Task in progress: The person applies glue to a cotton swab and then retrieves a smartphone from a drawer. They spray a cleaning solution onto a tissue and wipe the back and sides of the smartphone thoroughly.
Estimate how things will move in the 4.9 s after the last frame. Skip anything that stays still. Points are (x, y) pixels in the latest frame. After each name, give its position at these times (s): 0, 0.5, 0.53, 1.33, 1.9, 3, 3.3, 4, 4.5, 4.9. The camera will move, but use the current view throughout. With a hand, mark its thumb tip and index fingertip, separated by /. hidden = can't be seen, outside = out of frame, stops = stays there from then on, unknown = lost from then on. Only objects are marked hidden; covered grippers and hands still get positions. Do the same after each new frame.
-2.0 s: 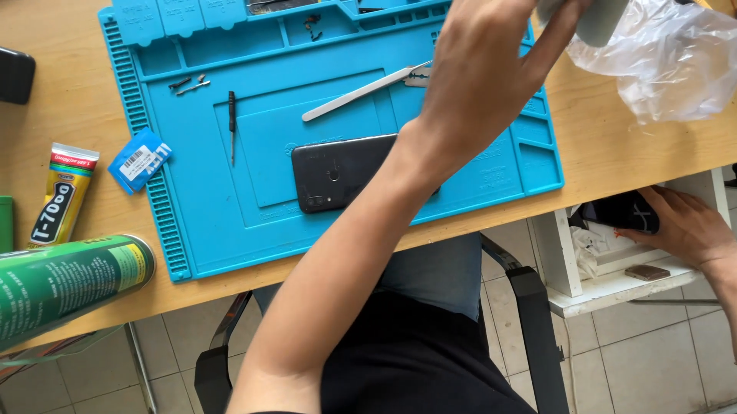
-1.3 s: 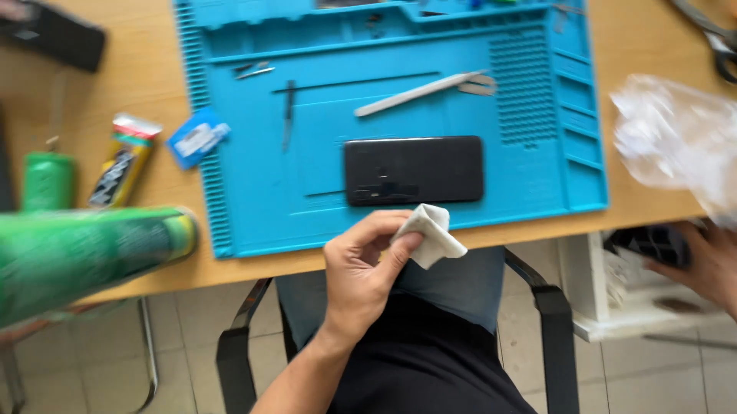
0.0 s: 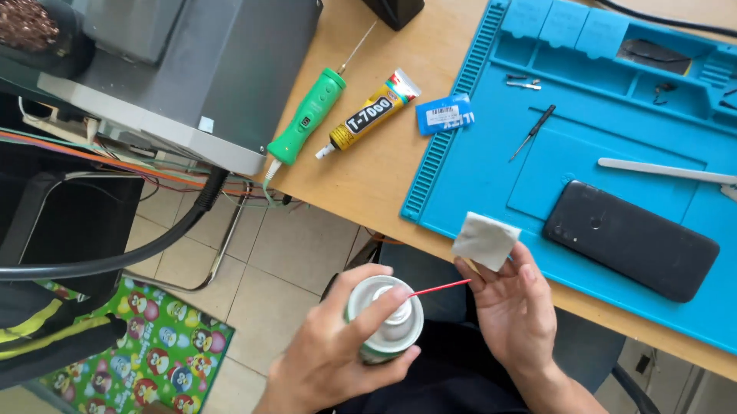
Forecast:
white cleaning cloth: (485, 240) (475, 248) (475, 248) (473, 248) (688, 273) (633, 197) (615, 188) (647, 194) (663, 210) (686, 218)
green spray can: (383, 319) (395, 296) (395, 296) (398, 289) (281, 150) (321, 158) stops
black smartphone: (631, 240) (631, 240) (631, 240) (631, 240) (631, 240) (622, 219) (627, 208) (636, 206) (639, 207) (650, 217)
left hand: (417, 349)/(403, 298) (435, 308)/(429, 262) (435, 308)/(431, 261) (432, 298)/(431, 257) (342, 142)/(239, 107) (572, 240)/(591, 224) (589, 215)/(597, 211) (589, 211)/(605, 207) (601, 211)/(607, 209) (611, 227)/(634, 212)
right hand: (525, 265)/(504, 236) (529, 292)/(496, 252) (529, 292)/(497, 252) (522, 284)/(494, 250) (689, 273)/(695, 273) (614, 257)/(619, 196) (623, 215)/(616, 182) (647, 217)/(638, 187) (669, 240)/(657, 208) (684, 250)/(677, 217)

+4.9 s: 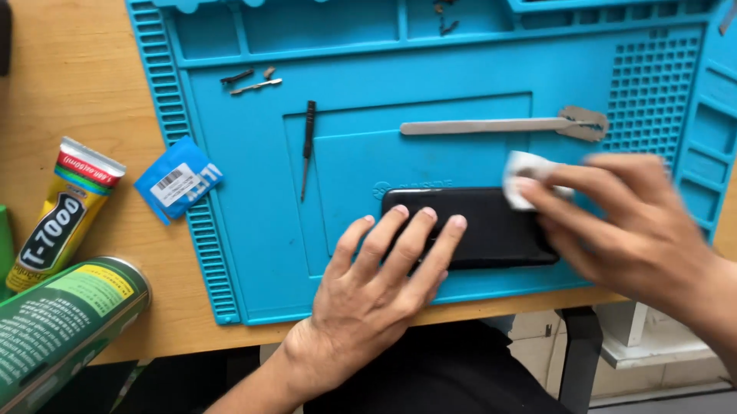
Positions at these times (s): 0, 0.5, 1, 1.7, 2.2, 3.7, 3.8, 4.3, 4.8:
white cleaning cloth: (526, 179) (544, 205) (492, 267) (570, 222) (402, 227) (402, 228) (406, 222) (441, 287) (511, 283)
black smartphone: (478, 228) (487, 230) (495, 230) (505, 229) (474, 235) (486, 229) (484, 229) (475, 232) (485, 231)
left hand: (439, 260)/(459, 224) (444, 249)/(478, 230) (431, 248)/(474, 222) (438, 244)/(491, 222) (358, 347)/(371, 320) (418, 283)/(400, 227) (410, 272)/(409, 227) (440, 279)/(434, 286) (512, 274)/(500, 273)
right hand: (537, 216)/(515, 189) (531, 279)/(536, 214) (488, 348)/(483, 276) (505, 306)/(579, 216) (418, 327)/(397, 235) (471, 299)/(458, 242) (491, 282)/(464, 243) (499, 236)/(484, 184) (514, 235)/(497, 186)

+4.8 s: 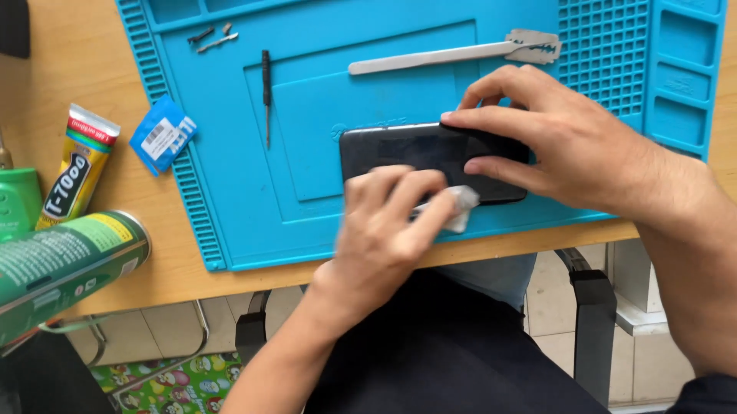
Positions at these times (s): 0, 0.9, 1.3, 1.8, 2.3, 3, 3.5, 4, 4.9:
white cleaning cloth: (456, 207) (529, 202) (480, 205) (503, 201) (493, 195) (465, 196) (487, 193) outside outside
green spray can: (67, 267) (67, 267) (67, 267) (67, 267) (67, 267) (67, 267) (1, 275) (67, 259) (67, 259)
left hand: (456, 197)/(446, 200) (518, 190)/(492, 201) (479, 198)/(460, 207) (491, 196)/(462, 203) (479, 191)/(476, 195) unknown
right hand: (469, 169)/(441, 117) (475, 158)/(448, 121) (473, 166)/(450, 117) (472, 161)/(451, 115) (550, 198)/(537, 172) (463, 233)/(447, 217) (506, 206)/(497, 200) outside outside

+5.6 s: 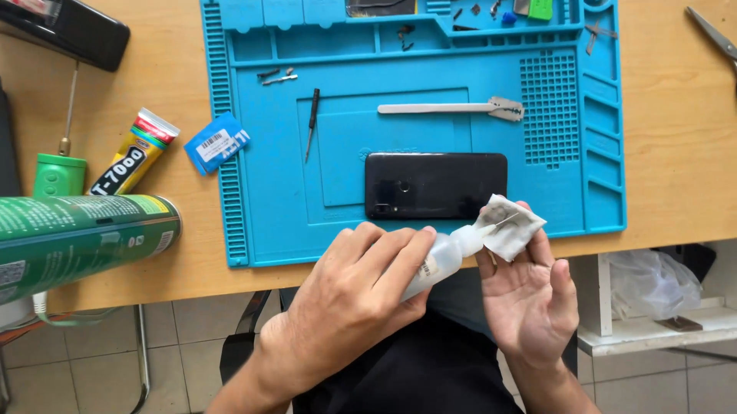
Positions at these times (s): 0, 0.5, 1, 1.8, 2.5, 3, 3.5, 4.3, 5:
white cleaning cloth: (508, 227) (508, 234) (522, 232) (394, 149) (402, 151) (404, 148) (390, 146) (381, 146) (397, 144)
black smartphone: (435, 185) (435, 185) (435, 185) (435, 185) (426, 197) (423, 197) (420, 196) (424, 192) (426, 191)
needle-tip squeeze bottle: (435, 260) (444, 261) (409, 238) (261, 170) stops
left hand: (420, 266)/(428, 231) (421, 266)/(430, 238) (398, 251)/(396, 206) (308, 230)/(262, 217) (379, 198)/(382, 178) (378, 198)/(381, 177) (376, 197)/(381, 179) (381, 198)/(381, 178) (384, 199)/(383, 178)
right hand: (565, 258)/(522, 205) (569, 268)/(519, 213) (557, 257)/(536, 213) (407, 167)/(384, 158) (413, 171)/(395, 161) (407, 167)/(395, 158) (394, 166)/(387, 160) (400, 159)/(386, 153) (404, 151)/(394, 150)

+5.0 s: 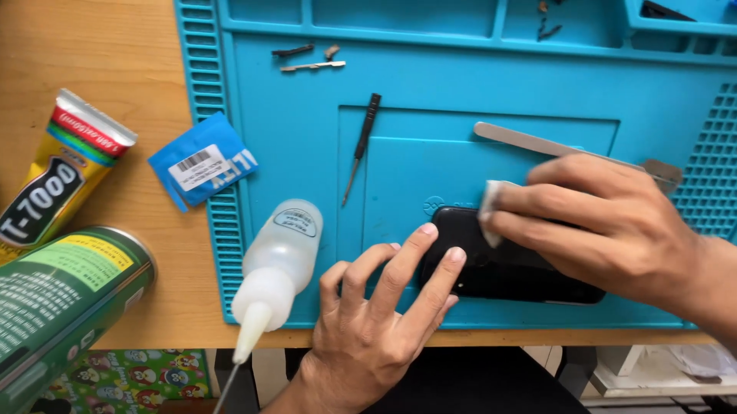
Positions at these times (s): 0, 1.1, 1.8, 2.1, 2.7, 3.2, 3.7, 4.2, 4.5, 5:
white cleaning cloth: (494, 209) (478, 208) (527, 208) (488, 192) (450, 253) (467, 248) (469, 263) (464, 284) (456, 297) (461, 259)
black smartphone: (509, 262) (503, 266) (516, 261) (516, 261) (524, 265) (538, 253) (542, 251) (537, 246) stops
metal-handled razor blade tool: (570, 153) (585, 144) stops
left hand: (456, 288)/(459, 252) (455, 293)/(458, 254) (423, 325)/(431, 305) (392, 338)/(400, 315) (423, 321)/(444, 288) (435, 292)/(449, 271) (445, 309)/(452, 284) (441, 317)/(450, 294) (430, 336)/(439, 311) (454, 307)/(465, 254)
right hand: (506, 230)/(485, 213) (495, 247)/(474, 227) (493, 322)/(503, 231) (464, 315)/(466, 221) (488, 305)/(469, 276) (495, 283)/(499, 256) (494, 279)/(503, 254) (493, 276)/(500, 255) (493, 275)/(499, 255) (519, 273)/(507, 253)

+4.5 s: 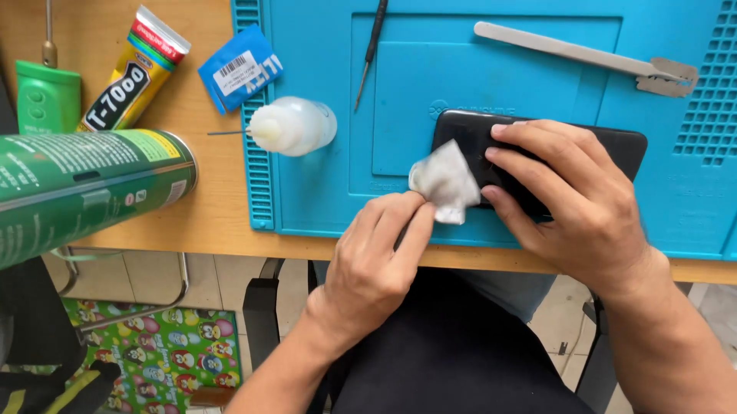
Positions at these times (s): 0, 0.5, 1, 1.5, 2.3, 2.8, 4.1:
white cleaning cloth: (446, 181) (457, 165) (477, 175) (493, 150) (484, 129) (440, 151) (413, 155)
left hand: (421, 214)/(431, 198) (451, 212)/(461, 159) (466, 218)/(483, 164) (472, 160)/(481, 152) (444, 187)/(460, 156) (389, 196)/(395, 183) (376, 198)/(388, 169)
right hand: (488, 177)/(492, 153) (509, 167)/(499, 151) (528, 162)/(507, 151) (532, 164)/(516, 149) (505, 194)/(480, 170) (466, 178)/(451, 166) (438, 169)/(421, 166)

